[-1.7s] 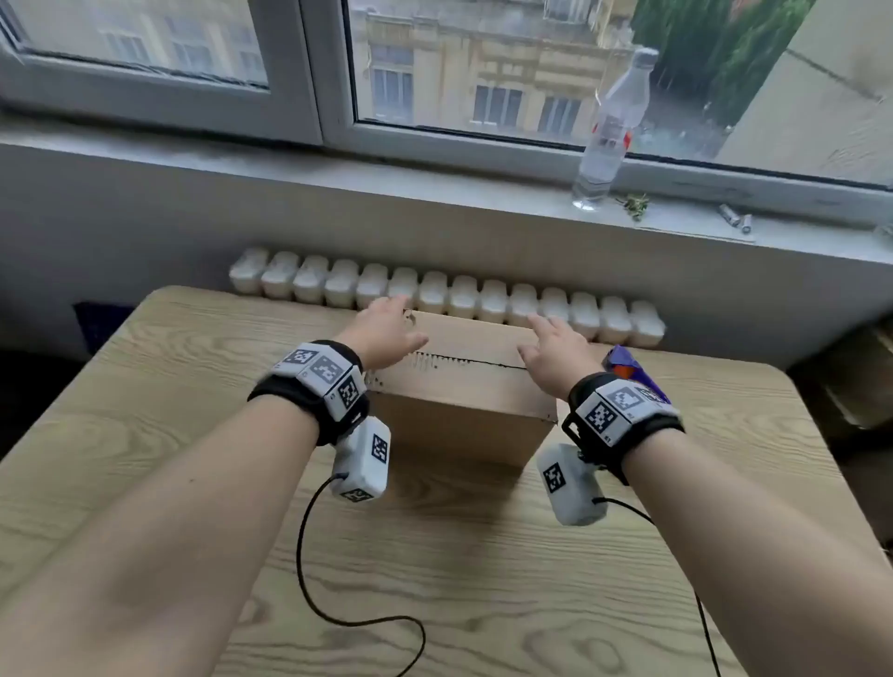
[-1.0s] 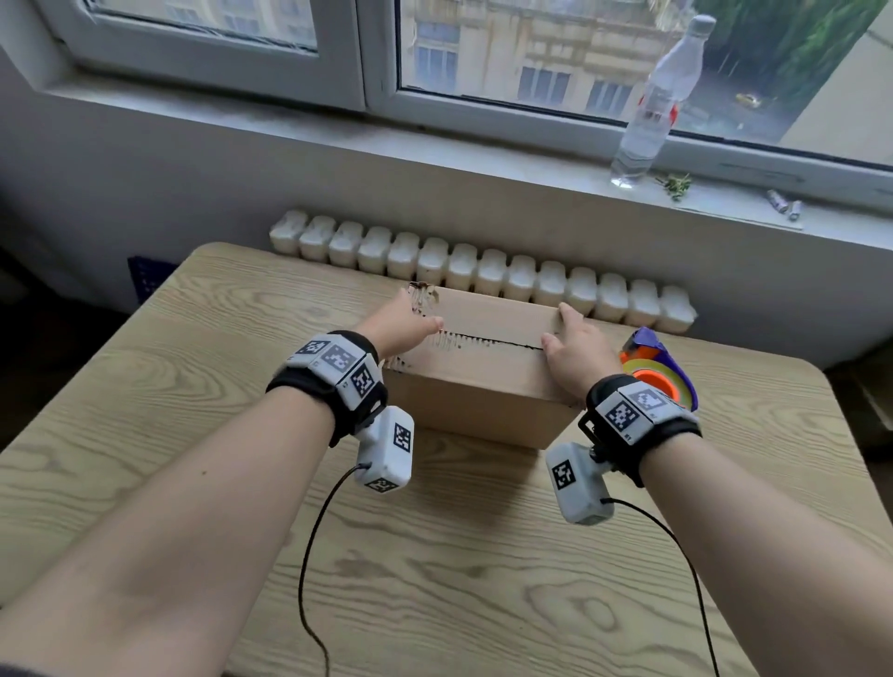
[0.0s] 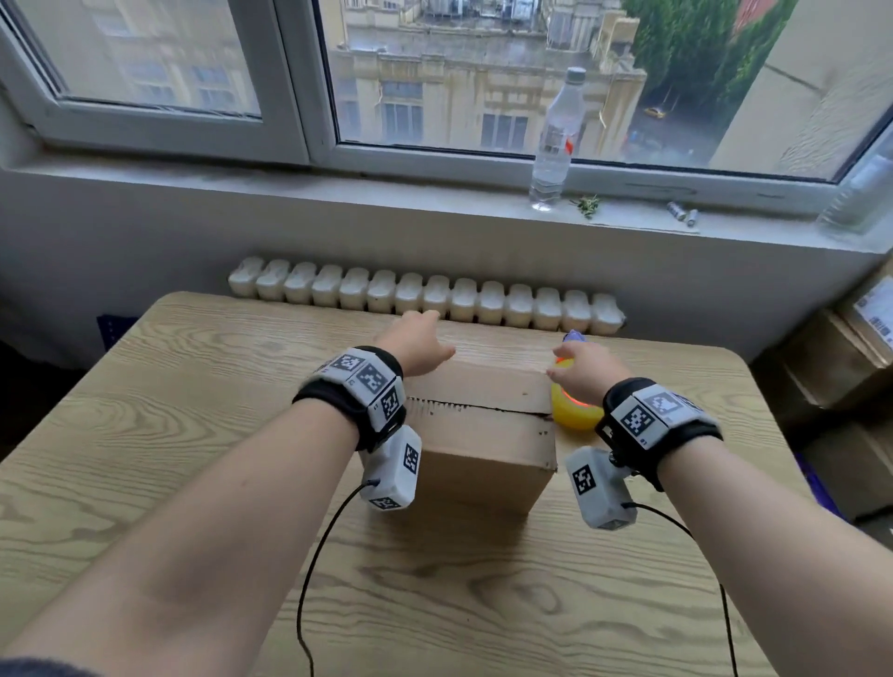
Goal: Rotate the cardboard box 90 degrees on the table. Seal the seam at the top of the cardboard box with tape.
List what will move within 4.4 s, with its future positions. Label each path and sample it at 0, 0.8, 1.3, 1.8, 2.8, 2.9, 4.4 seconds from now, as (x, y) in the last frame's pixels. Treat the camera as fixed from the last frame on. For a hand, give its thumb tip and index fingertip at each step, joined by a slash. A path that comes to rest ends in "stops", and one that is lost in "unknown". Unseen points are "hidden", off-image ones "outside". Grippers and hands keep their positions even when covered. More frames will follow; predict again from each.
blue and orange tape dispenser with tape roll: (575, 394) (588, 387) (589, 392) (637, 350) (472, 348) (460, 351) (462, 386)
left hand: (454, 344)/(434, 314) (595, 352)/(582, 342) (585, 352)/(576, 341) (596, 285)/(584, 265) (391, 318)/(389, 322) (384, 320)/(379, 327) (356, 371)/(349, 388)
right hand: (552, 366)/(555, 349) (602, 372)/(601, 368) (607, 384)/(618, 374) (658, 353)/(654, 338) (505, 346)/(498, 314) (492, 348)/(484, 314) (476, 394)/(441, 336)

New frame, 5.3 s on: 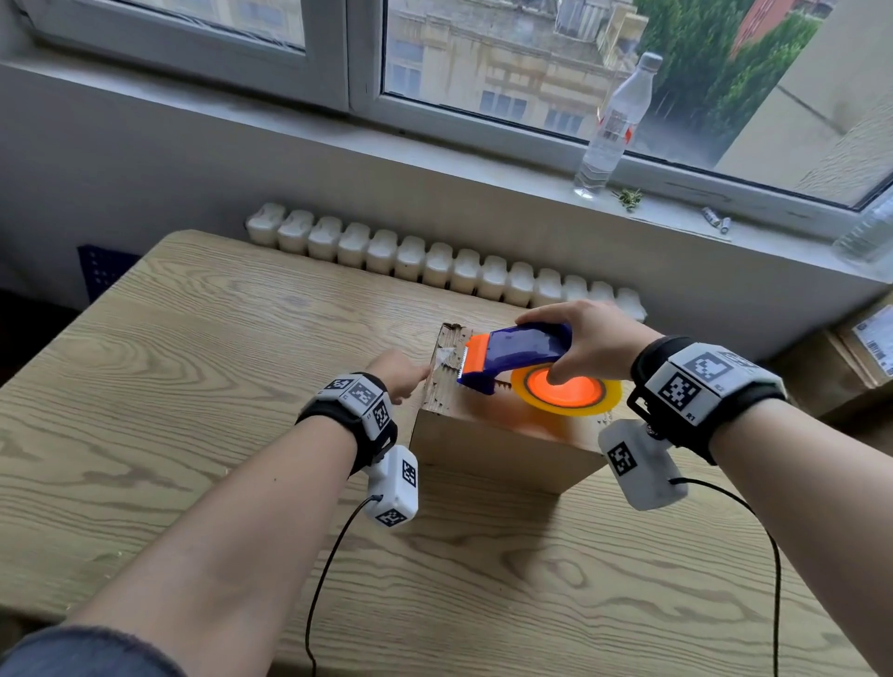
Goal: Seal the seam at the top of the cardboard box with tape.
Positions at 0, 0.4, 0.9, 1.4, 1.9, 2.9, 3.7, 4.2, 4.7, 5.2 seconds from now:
blue and orange tape dispenser with tape roll: (544, 370) (546, 369) (552, 368) (568, 372) (610, 387) (614, 376) (665, 396) (653, 392) (658, 393) (676, 397)
left hand: (430, 366)/(420, 388) (438, 391)/(458, 312) (454, 425)/(468, 317) (450, 423)/(467, 321) (455, 424)/(469, 319) (503, 435)/(516, 334) (504, 438)/(519, 335) (507, 440)/(518, 332) (579, 448)/(563, 343) (577, 448)/(564, 344)
right hand: (550, 376)/(513, 319) (552, 374)/(520, 315) (562, 373)/(529, 314) (598, 384)/(547, 319) (633, 393)/(574, 334) (635, 382)/(582, 326) (705, 406)/(633, 346) (685, 397)/(615, 345) (671, 396)/(619, 342) (710, 411)/(654, 341)

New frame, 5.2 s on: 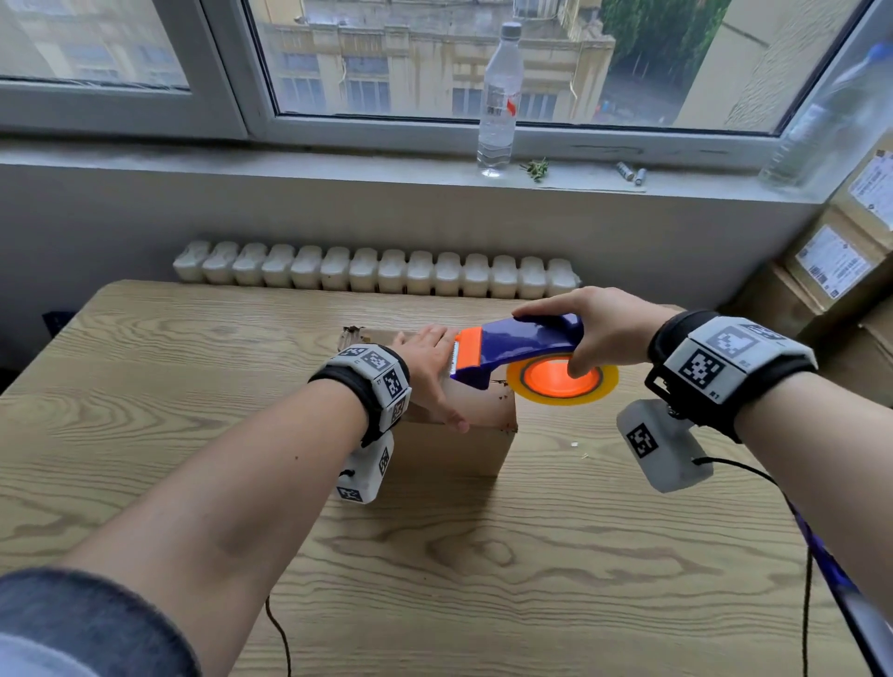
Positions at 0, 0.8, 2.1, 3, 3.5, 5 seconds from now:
blue and orange tape dispenser with tape roll: (540, 360) (598, 373) (583, 385) (632, 386) (596, 396) (578, 419)
left hand: (466, 427)/(456, 326) (464, 431)/(451, 328) (532, 410)/(522, 335) (545, 395)/(513, 327) (536, 381)/(516, 333) (518, 383)/(514, 333)
right hand: (573, 368)/(512, 308) (645, 378)/(573, 322) (615, 396)/(557, 337) (666, 391)/(607, 336) (629, 391)/(569, 352) (603, 401)/(583, 405)

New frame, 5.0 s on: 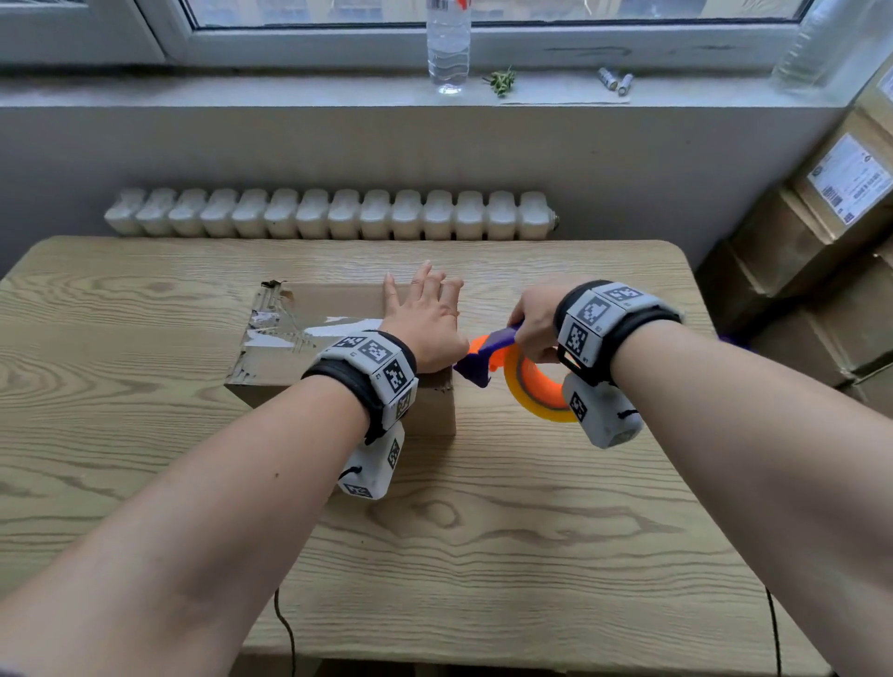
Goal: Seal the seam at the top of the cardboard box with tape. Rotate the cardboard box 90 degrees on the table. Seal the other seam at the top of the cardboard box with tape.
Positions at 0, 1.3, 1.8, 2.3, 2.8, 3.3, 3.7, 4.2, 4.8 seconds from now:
brown cardboard box: (346, 349) (346, 349) (346, 349) (348, 355) (319, 311) (329, 306) (319, 298) stops
blue and orange tape dispenser with tape roll: (527, 373) (541, 373) (541, 373) (541, 373) (541, 373) (541, 373) (541, 373) (561, 365) (561, 360)
left hand: (458, 334)/(458, 277) (336, 325)/(279, 273) (313, 344)/(282, 274) (260, 294)/(264, 304) (269, 293)/(262, 301) (308, 252)/(291, 220) (487, 273)/(487, 250) (527, 338)/(523, 321) (515, 311)/(516, 310)
right hand: (547, 352)/(530, 357) (361, 330)/(425, 262) (349, 339)/(425, 265) (426, 311)/(448, 341) (351, 289)/(362, 237) (408, 263)/(396, 232) (570, 280)/(549, 271) (573, 343)/(551, 325) (569, 344)/(568, 325)

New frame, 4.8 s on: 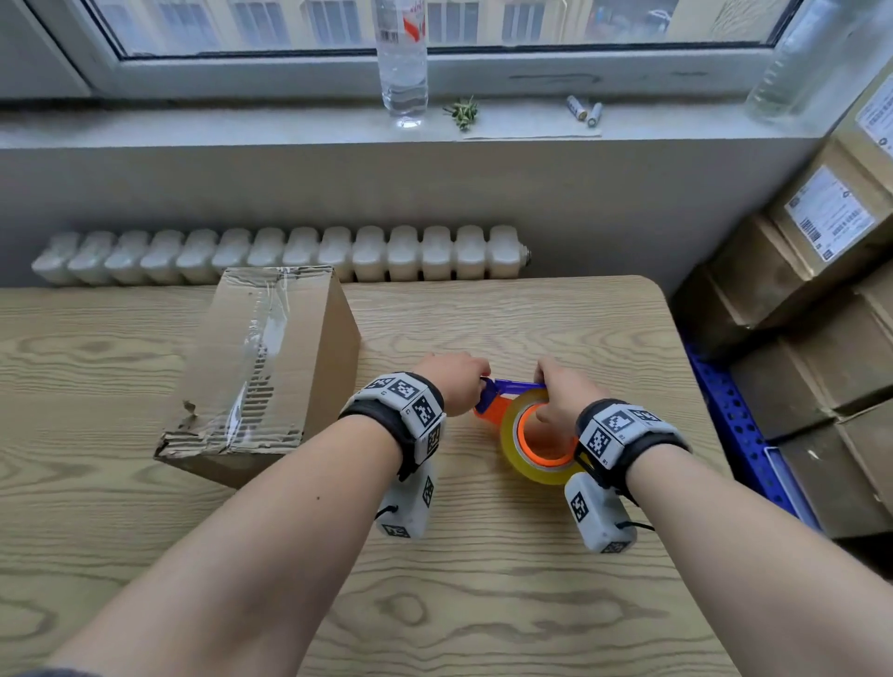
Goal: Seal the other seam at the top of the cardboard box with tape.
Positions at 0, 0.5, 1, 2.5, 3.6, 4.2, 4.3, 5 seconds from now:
blue and orange tape dispenser with tape roll: (533, 427) (513, 396) (465, 370) (210, 443) (188, 471) (199, 463) (197, 463) (204, 460)
left hand: (481, 376)/(484, 369) (423, 352)/(426, 337) (368, 306)/(374, 349) (141, 400)/(123, 410) (145, 422)/(113, 453) (169, 437)/(202, 446) (171, 439)/(200, 443) (179, 429)/(168, 458)
right hand: (542, 408)/(540, 386) (534, 386)/(517, 344) (500, 371)/(490, 319) (239, 439)/(170, 358) (189, 466)/(140, 407) (191, 456)/(154, 408) stops

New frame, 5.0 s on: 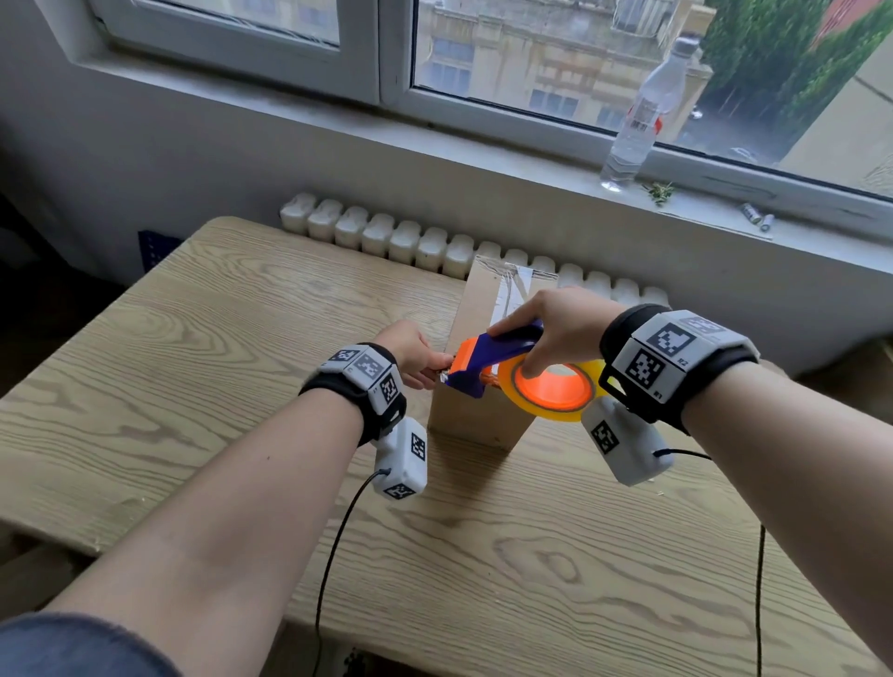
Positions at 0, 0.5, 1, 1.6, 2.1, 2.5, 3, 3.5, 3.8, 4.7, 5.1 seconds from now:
blue and orange tape dispenser with tape roll: (534, 374) (562, 374) (568, 371) (644, 380) (637, 381) (639, 386) (644, 393) (691, 421) (672, 423) (665, 430) (702, 445)
left hand: (458, 356)/(442, 375) (486, 357)/(462, 314) (486, 366)/(497, 352) (484, 366)/(497, 338) (521, 372)/(498, 332) (545, 360)/(536, 321) (543, 361)/(531, 326) (559, 375)/(535, 325) (566, 376)/(532, 323) (576, 389)/(570, 327) (582, 389)/(571, 327)
right hand: (523, 368)/(486, 330) (557, 374)/(511, 328) (574, 376)/(522, 325) (668, 387)/(593, 337) (661, 383)/(582, 346) (664, 387)/(583, 346) (668, 401)/(596, 346) (729, 431)/(649, 378) (706, 429)/(626, 380) (706, 443)/(639, 381) (741, 458)/(673, 392)

